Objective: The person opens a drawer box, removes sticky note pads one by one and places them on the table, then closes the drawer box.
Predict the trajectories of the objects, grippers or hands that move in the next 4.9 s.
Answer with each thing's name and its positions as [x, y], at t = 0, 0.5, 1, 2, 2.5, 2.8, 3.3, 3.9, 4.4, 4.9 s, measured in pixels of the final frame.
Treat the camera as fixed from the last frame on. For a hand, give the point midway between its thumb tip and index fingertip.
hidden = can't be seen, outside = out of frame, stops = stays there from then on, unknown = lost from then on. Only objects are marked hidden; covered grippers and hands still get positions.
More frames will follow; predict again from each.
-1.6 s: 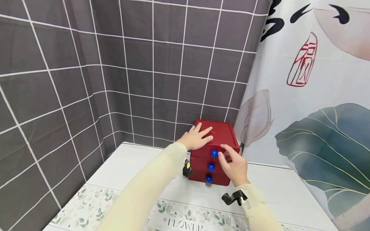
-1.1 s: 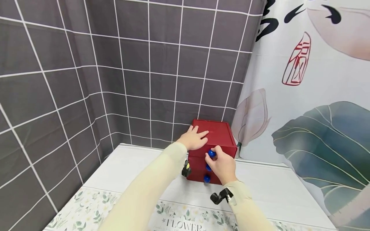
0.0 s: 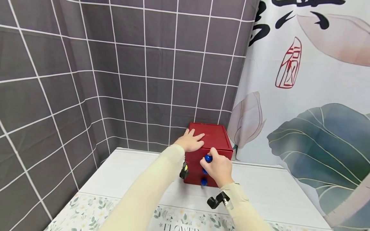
red drawer with blue knob: [209, 156] [209, 160] [209, 164] [210, 168] [210, 169] stops
right hand: [210, 158] [210, 164] [210, 166] [211, 171] [210, 173] [211, 173] [211, 175] [211, 176] [210, 177] [223, 155]

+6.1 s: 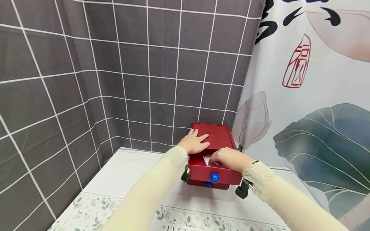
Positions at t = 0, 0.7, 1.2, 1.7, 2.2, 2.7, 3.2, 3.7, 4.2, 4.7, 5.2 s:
pale blue-white sticky note pad: [209, 160] [209, 160] [213, 158] [221, 154] [226, 150] [239, 142] [252, 141] [256, 152] [253, 167] [248, 176] [248, 182]
right hand: [215, 168] [214, 165] [218, 159] [226, 152] [234, 146] [250, 138] [264, 137] [267, 149] [259, 167] [253, 178] [248, 187]

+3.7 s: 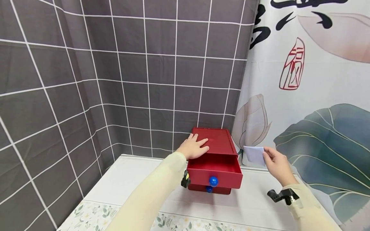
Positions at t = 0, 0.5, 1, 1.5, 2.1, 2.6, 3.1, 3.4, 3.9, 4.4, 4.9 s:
red drawer with blue knob: [214, 179] [214, 179] [214, 179] [214, 179] [214, 179] [214, 179] [214, 179] [214, 179] [213, 178] [213, 172] [213, 169]
pale blue-white sticky note pad: [255, 155] [253, 171] [248, 179] [248, 185] stops
right hand: [267, 152] [260, 170] [255, 182] [250, 191] [248, 194] [250, 184] [249, 177] [224, 183] [214, 183] [214, 178] [214, 173]

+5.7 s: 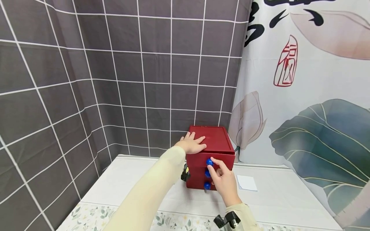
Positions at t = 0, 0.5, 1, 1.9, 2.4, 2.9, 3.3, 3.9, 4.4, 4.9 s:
red drawer with blue knob: [208, 172] [208, 172] [208, 172] [208, 172] [209, 171] [209, 171] [209, 172] [210, 176] [210, 179] [210, 181]
right hand: [212, 164] [211, 161] [211, 161] [213, 172] [209, 175] [208, 174] [210, 174] [210, 178] [211, 181] [211, 184]

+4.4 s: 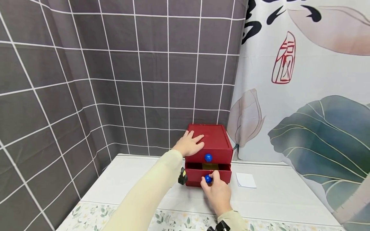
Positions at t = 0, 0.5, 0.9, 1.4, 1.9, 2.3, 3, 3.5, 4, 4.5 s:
red drawer with blue knob: [208, 176] [209, 179] [209, 180] [209, 183] [209, 185] [209, 187] stops
right hand: [209, 179] [210, 182] [210, 184] [210, 187] [210, 190] [210, 191] [210, 193] [210, 192] [216, 169] [213, 179]

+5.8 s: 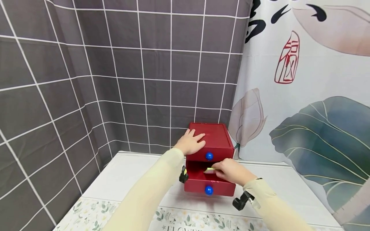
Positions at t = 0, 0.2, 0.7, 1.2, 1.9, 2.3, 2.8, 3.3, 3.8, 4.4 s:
yellow-green sticky note pad: [211, 170] [213, 169] [222, 168] [244, 167] [249, 173] [248, 172] [246, 174] [244, 177] stops
right hand: [217, 174] [219, 170] [233, 166] [255, 166] [259, 174] [255, 176] [248, 179] [242, 185] [243, 185] [245, 181]

